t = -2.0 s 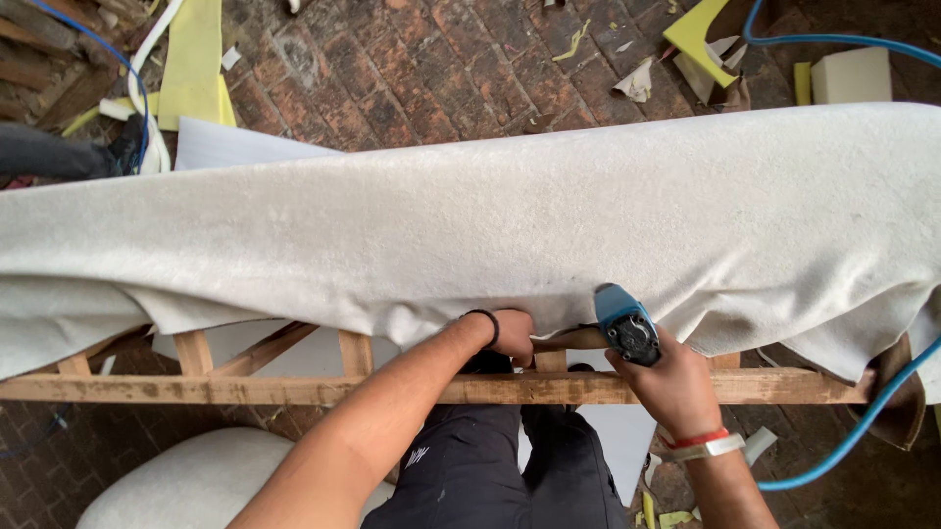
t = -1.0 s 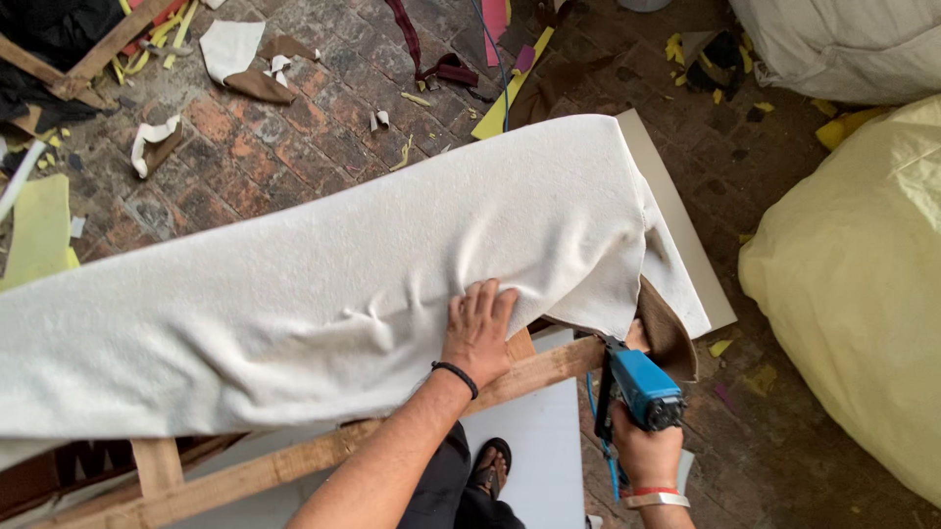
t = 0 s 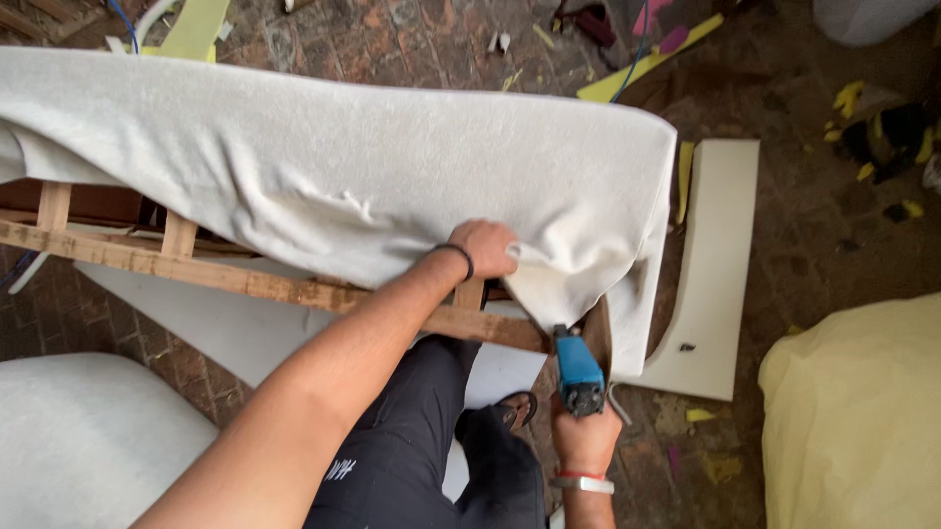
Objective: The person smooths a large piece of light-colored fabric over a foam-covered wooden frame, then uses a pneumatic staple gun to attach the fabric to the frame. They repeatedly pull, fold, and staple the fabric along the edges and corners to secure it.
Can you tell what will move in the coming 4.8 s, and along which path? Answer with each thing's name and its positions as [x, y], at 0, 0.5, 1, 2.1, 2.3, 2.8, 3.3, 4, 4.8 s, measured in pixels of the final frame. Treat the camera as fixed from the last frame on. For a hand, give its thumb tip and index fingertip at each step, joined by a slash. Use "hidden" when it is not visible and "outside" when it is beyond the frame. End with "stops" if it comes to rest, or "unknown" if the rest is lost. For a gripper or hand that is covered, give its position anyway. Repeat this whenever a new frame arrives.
blue pneumatic staple gun: [578, 370] [563, 312] [396, 195] [427, 211] [427, 211] [427, 211] [426, 211] [677, 293] [498, 234]
large cream upholstery fabric: [353, 176] [353, 174] [325, 171] [343, 174] [336, 179] [341, 177] [335, 180] [371, 196] [341, 190]
left hand: [507, 270]/[511, 262] [501, 299]/[504, 297] [514, 299]/[515, 294] [516, 309]/[519, 310] [518, 319]/[517, 314] [505, 313]/[508, 307] [521, 299]/[518, 286] [528, 325]/[521, 325] [536, 319]/[530, 312]
right hand: [563, 392]/[574, 397] [555, 356]/[587, 297] [401, 215]/[373, 185] [534, 323]/[534, 287] [529, 307]/[528, 301] [535, 270]/[538, 251] [422, 234]/[418, 176] [655, 309]/[654, 314] [489, 259]/[505, 262]

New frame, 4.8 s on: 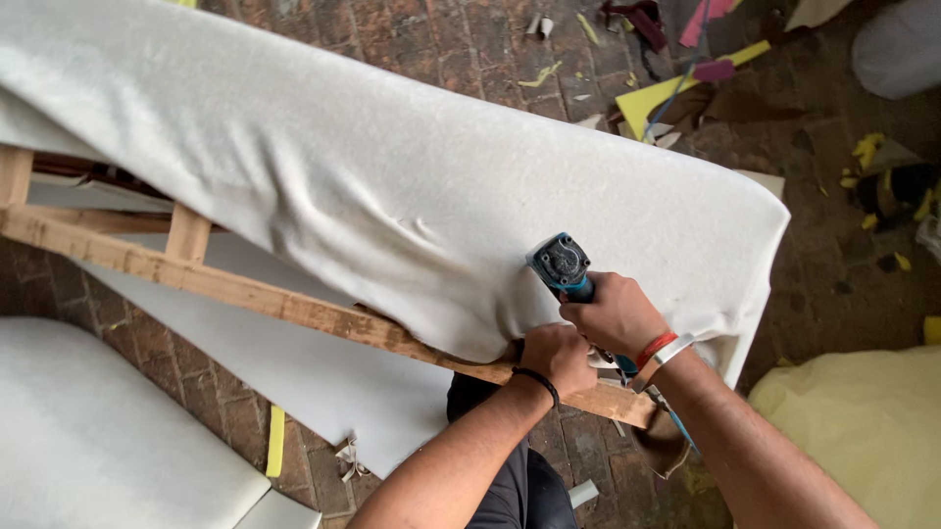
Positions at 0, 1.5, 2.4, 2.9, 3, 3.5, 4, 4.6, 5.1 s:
blue pneumatic staple gun: [569, 276] [652, 316] [640, 354] [632, 375] [631, 378] [635, 350] [662, 328] [340, 137] [366, 134]
large cream upholstery fabric: [382, 191] [382, 184] [415, 230] [404, 236] [414, 234] [412, 214] [368, 178] [284, 108] [284, 108]
left hand: [588, 364]/[581, 356] [589, 352]/[582, 343] [465, 115]/[451, 101] [771, 263]/[787, 226] [780, 276]/[802, 233] [564, 259]/[568, 207] [523, 281]/[514, 221] [177, 262]/[152, 234] [128, 223]/[89, 185]
right hand: [565, 310]/[578, 312] [650, 350]/[665, 344] [642, 389]/[644, 371] [643, 411]/[637, 366] [642, 413]/[639, 367] [652, 391]/[650, 359] [683, 366]/[654, 303] [334, 180]/[326, 129] [349, 170]/[346, 124]

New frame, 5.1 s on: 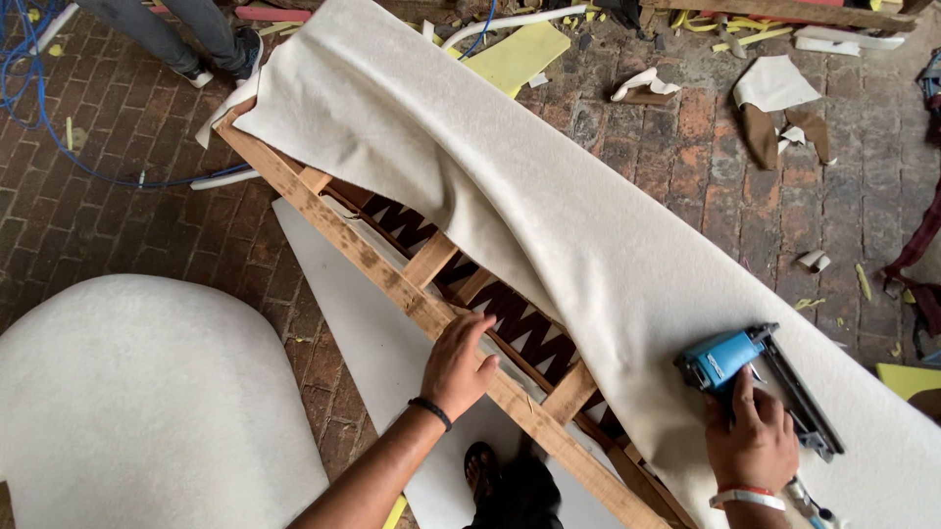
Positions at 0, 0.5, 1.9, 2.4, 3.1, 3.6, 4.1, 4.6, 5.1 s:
blue pneumatic staple gun: [745, 376] hidden [407, 112] [359, 77] [311, 85] stops
large cream upholstery fabric: [617, 272] [585, 260] [516, 160] [496, 180] [464, 192] [460, 184] [452, 187] [449, 202] [452, 191]
left hand: [494, 355]/[486, 314] [460, 263]/[476, 230] [274, 147]/[279, 143] [275, 162]/[274, 154] [293, 148]/[298, 144] [287, 138]/[295, 137] [293, 135]/[293, 137] [290, 167]/[282, 175] [277, 185]/[268, 195]

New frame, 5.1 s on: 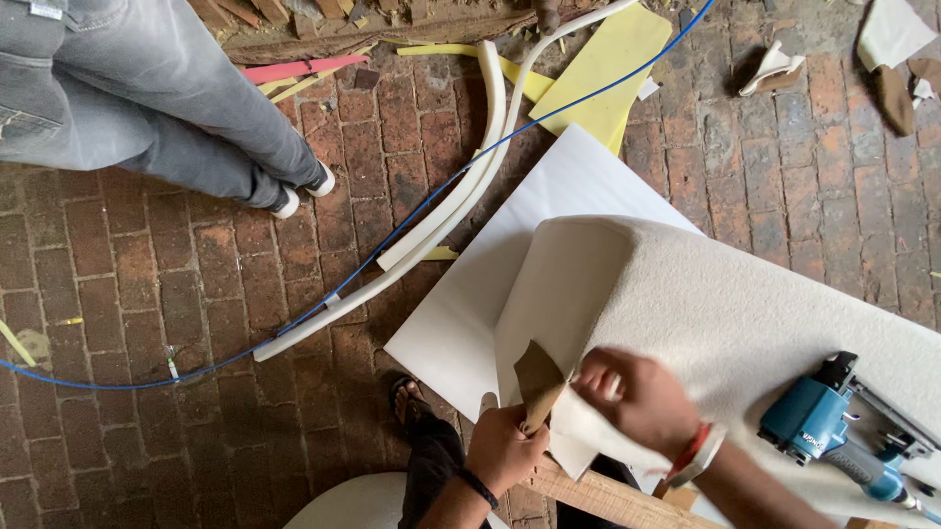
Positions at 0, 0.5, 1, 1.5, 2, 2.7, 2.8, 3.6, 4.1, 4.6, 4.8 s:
blue pneumatic staple gun: [841, 428] [841, 428] [841, 428] [841, 428] [841, 428] [841, 428] [841, 428] [841, 407] [810, 443] [810, 443] [795, 432]
large cream upholstery fabric: [743, 338] [674, 343] [675, 357] [687, 290] [686, 305] [723, 337] [719, 338] [773, 355] [760, 353] [755, 349] [763, 350]
left hand: [544, 421]/[538, 438] [548, 416]/[542, 431] [552, 425]/[542, 441] [487, 436]/[494, 409] [528, 480]/[535, 493] [571, 488]/[574, 487] [571, 499]/[571, 484] [574, 457]/[584, 411] [577, 466]/[581, 414] stops
right hand: [586, 377]/[594, 372] [605, 237]/[615, 233] [569, 294]/[566, 280] [538, 391]/[541, 375] [538, 421]/[522, 404] [562, 467]/[581, 484] [574, 459]/[586, 474] [789, 429]/[877, 380] [617, 432]/[634, 414] [755, 442]/[799, 404] [730, 465]/[796, 418]

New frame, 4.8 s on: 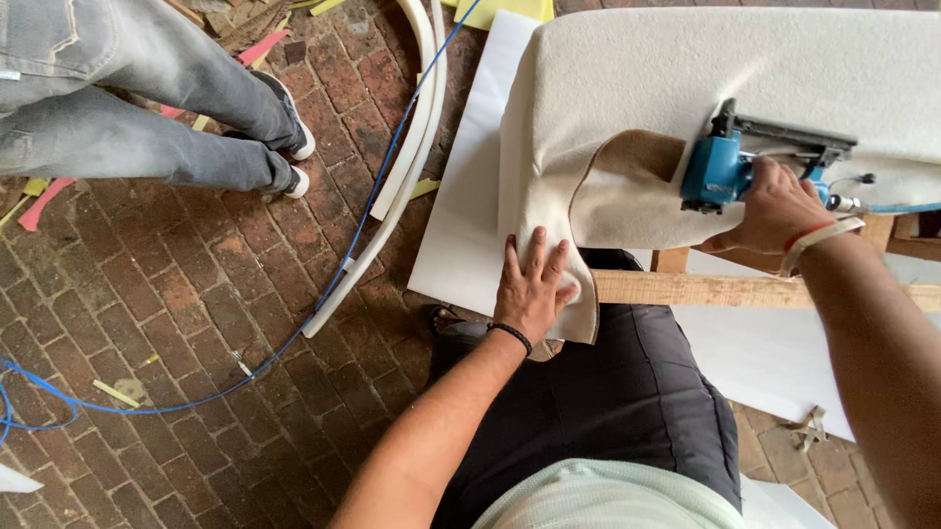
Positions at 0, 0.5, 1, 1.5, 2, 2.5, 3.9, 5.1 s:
blue pneumatic staple gun: [750, 165] [613, 297] [630, 305] [715, 74] [709, 74] [709, 74] [600, 155] [586, 253]
large cream upholstery fabric: [698, 103] [728, 123] [714, 126] [677, 120] [680, 134] [669, 136] [669, 88] [688, 121]
left hand: [575, 288]/[563, 239] [583, 299]/[565, 234] [585, 299]/[562, 228] [577, 209]/[548, 156] [544, 210]/[547, 192] [542, 216]/[543, 194] [599, 225]/[602, 208] [535, 216]/[509, 190]
right hand: [713, 231]/[760, 161] [640, 318]/[628, 285] [660, 317]/[644, 289] [707, 114]/[731, 83] [618, 191]/[622, 134] [581, 171]/[579, 167] [611, 188]/[639, 178] [597, 239]/[571, 242]

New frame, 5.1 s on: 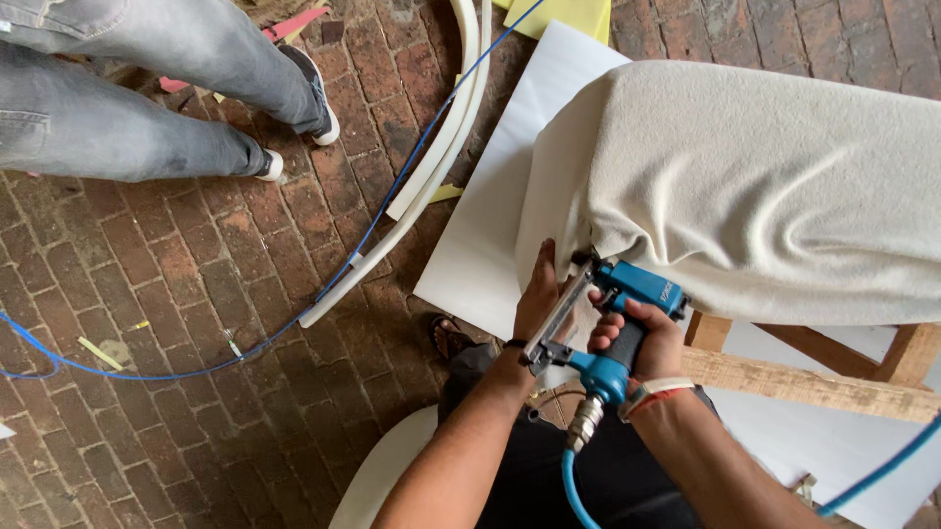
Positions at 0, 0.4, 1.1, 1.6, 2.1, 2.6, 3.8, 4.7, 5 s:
blue pneumatic staple gun: [613, 316] [613, 342] [648, 366] [659, 380] [609, 441] [496, 402] [488, 377] [539, 420] [536, 409]
large cream upholstery fabric: [750, 198] [747, 197] [749, 216] [754, 216] [704, 241] [644, 233] [648, 238] [649, 224] [652, 236]
left hand: [564, 265]/[540, 231] [573, 336]/[538, 285] [570, 354]/[533, 296] [533, 319]/[581, 317] [564, 326]/[615, 338] [541, 357]/[580, 342] [562, 332]/[617, 348] [534, 330]/[561, 348] [555, 340]/[607, 351]
right hand: [627, 303]/[597, 298] [620, 324]/[596, 327] [636, 357]/[632, 365] [628, 394]/[646, 388] [582, 429]/[595, 420] [500, 392]/[496, 383] [492, 374]/[490, 353] [513, 412]/[520, 418] [515, 406]/[525, 414]

